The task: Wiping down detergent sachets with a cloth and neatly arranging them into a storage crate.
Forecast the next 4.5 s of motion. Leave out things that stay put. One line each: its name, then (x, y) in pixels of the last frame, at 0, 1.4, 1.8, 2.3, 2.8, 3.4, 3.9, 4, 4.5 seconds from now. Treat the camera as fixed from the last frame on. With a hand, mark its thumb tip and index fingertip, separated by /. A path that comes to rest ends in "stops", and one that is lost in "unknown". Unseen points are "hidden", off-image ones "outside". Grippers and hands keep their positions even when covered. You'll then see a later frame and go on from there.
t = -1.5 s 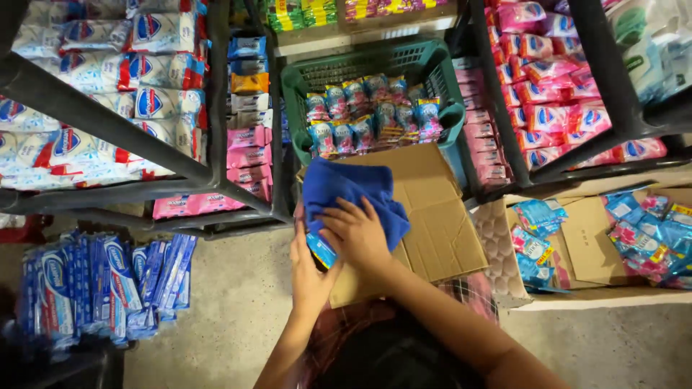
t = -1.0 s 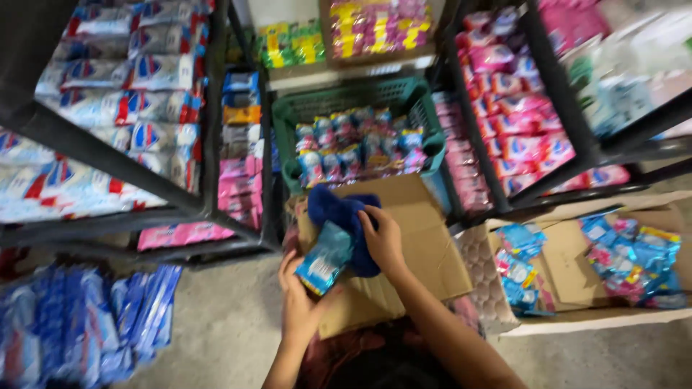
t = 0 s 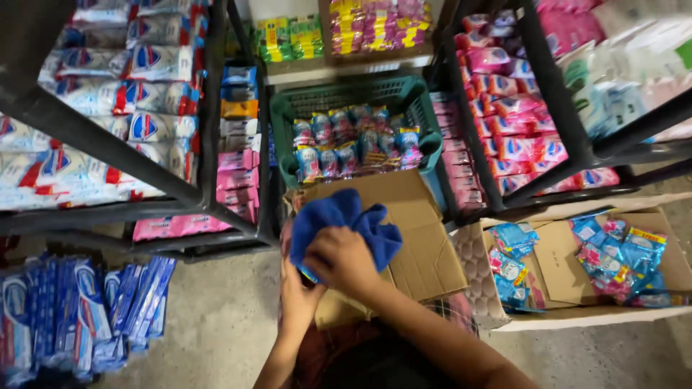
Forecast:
blue cloth: (344, 227) (365, 235) (342, 235) (361, 233) (355, 229) stops
bundle of blue Downy sachets: (308, 273) (323, 256) (308, 281) (321, 255) (319, 261) (312, 267) stops
right hand: (312, 256)/(314, 247) (346, 226)/(349, 223) (308, 262)/(309, 257) (348, 225)/(351, 220) (326, 239)/(335, 234) (314, 246)/(315, 238) (317, 238)/(319, 231) (314, 242)/(316, 236) (324, 234)/(327, 230)

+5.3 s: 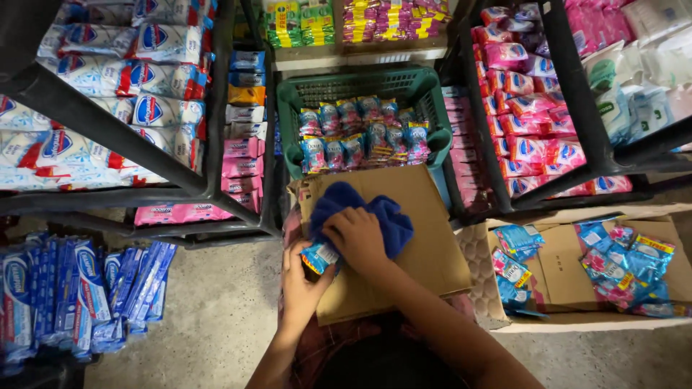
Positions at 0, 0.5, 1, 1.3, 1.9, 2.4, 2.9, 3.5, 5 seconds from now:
blue cloth: (360, 216) (353, 216) (368, 216) (355, 212) (379, 212) (385, 210) (376, 216) (378, 208) (372, 211)
bundle of blue Downy sachets: (320, 255) (311, 260) (329, 239) (313, 260) (333, 234) (345, 230) (339, 240) (335, 235) (334, 229)
left hand: (332, 268)/(311, 244) (331, 271)/(296, 238) (331, 269)/(301, 239) (331, 269)/(300, 234) (330, 258)/(307, 243) (333, 259)/(323, 225) (354, 261)/(325, 230) (338, 258)/(319, 232) (336, 255)/(317, 233)
right hand: (325, 229)/(330, 226) (321, 237)/(323, 233) (356, 199)/(358, 195) (312, 241)/(316, 234) (398, 176)/(378, 193) (407, 181)/(391, 180) (378, 201)/(380, 200) (341, 209)/(346, 195) (341, 192)/(350, 182)

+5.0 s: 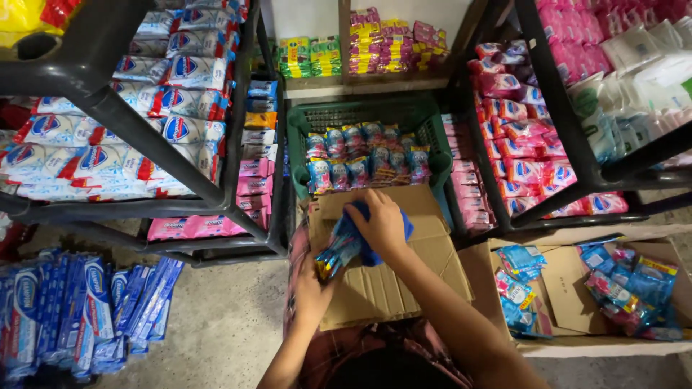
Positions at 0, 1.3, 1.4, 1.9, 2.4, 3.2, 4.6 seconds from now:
blue cloth: (375, 229) (373, 230) (375, 233) (368, 228) (359, 227) (380, 229) (372, 231)
bundle of blue Downy sachets: (338, 247) (335, 255) (338, 251) (329, 261) (321, 269) (340, 249) (334, 251)
right hand: (347, 211)/(355, 202) (345, 225)/(349, 220) (354, 215)/(359, 212) (333, 238)/(337, 230) (313, 260)/(315, 244) (385, 203)/(384, 203) (355, 234)/(359, 233)

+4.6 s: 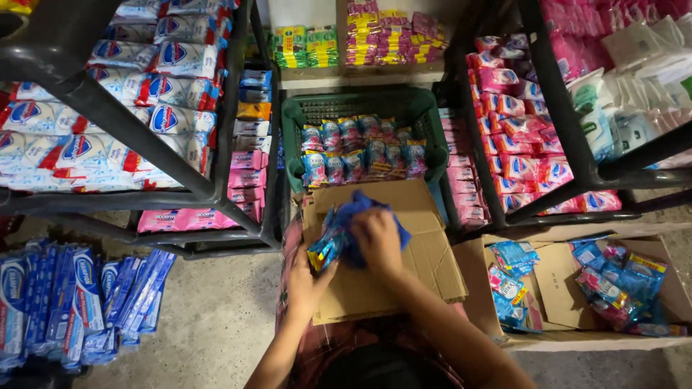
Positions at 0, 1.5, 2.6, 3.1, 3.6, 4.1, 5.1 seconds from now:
blue cloth: (368, 225) (382, 231) (430, 293) (430, 293) (430, 293) hidden hidden
bundle of blue Downy sachets: (329, 243) (346, 284) (324, 242) (331, 235) (400, 181) (421, 154) (416, 114)
flat brown cardboard sheet: (382, 251) (382, 251) (379, 252) (369, 257) (412, 262) (414, 286) (414, 286)
left hand: (333, 265)/(312, 243) (355, 303)/(347, 275) (302, 262)/(299, 245) (309, 258)/(306, 241) (368, 216)/(367, 195) (396, 210)/(396, 192) (410, 164)/(403, 153)
right hand: (351, 227)/(355, 226) (344, 242)/(348, 237) (406, 214)/(425, 186) (409, 229)/(431, 201) (475, 248)/(493, 226) (472, 222)/(474, 213) (416, 133)/(428, 135)

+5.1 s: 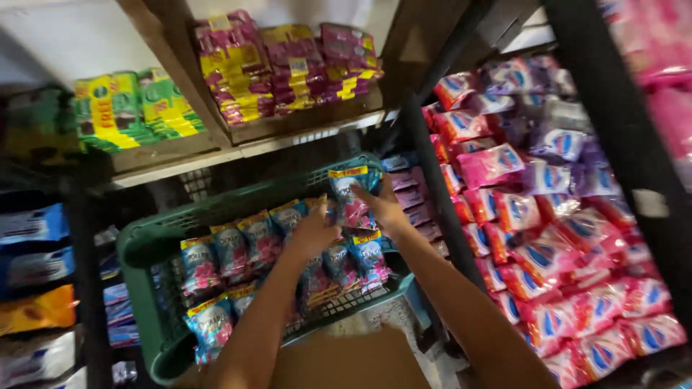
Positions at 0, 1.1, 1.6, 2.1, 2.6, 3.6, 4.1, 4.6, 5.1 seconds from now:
bundle of blue Downy sachets: (353, 194) (368, 152) (333, 141) stops
left hand: (343, 226)/(331, 202) (365, 219)/(352, 188) (333, 241)/(333, 207) (326, 224)/(324, 209) (303, 195)/(291, 171) (272, 251)/(272, 201) (264, 240)/(272, 195) (260, 245)/(254, 196) (249, 222)/(246, 188)
right hand: (349, 185)/(366, 181) (360, 179)/(368, 153) (341, 182)/(343, 169) (338, 220)/(344, 188) (318, 213)/(319, 192) (288, 238)/(293, 208) (291, 235)/(295, 204) (284, 270)/(269, 233) (282, 241)/(271, 220)

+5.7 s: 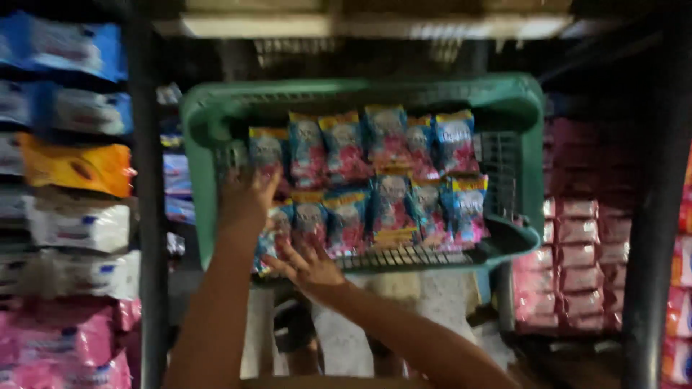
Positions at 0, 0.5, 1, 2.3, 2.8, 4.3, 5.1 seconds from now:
left hand: (270, 224)/(276, 167) (283, 195)/(282, 173) (307, 218)/(280, 162) (329, 199)/(310, 165) (357, 220)/(342, 172) (331, 208)/(311, 163) (375, 203)/(364, 155)
right hand: (296, 282)/(266, 256) (287, 259)/(260, 247) (300, 261)/(292, 236) (347, 173)/(347, 156) (362, 187)/(363, 163) (343, 194)/(341, 162) (376, 174)/(385, 151)

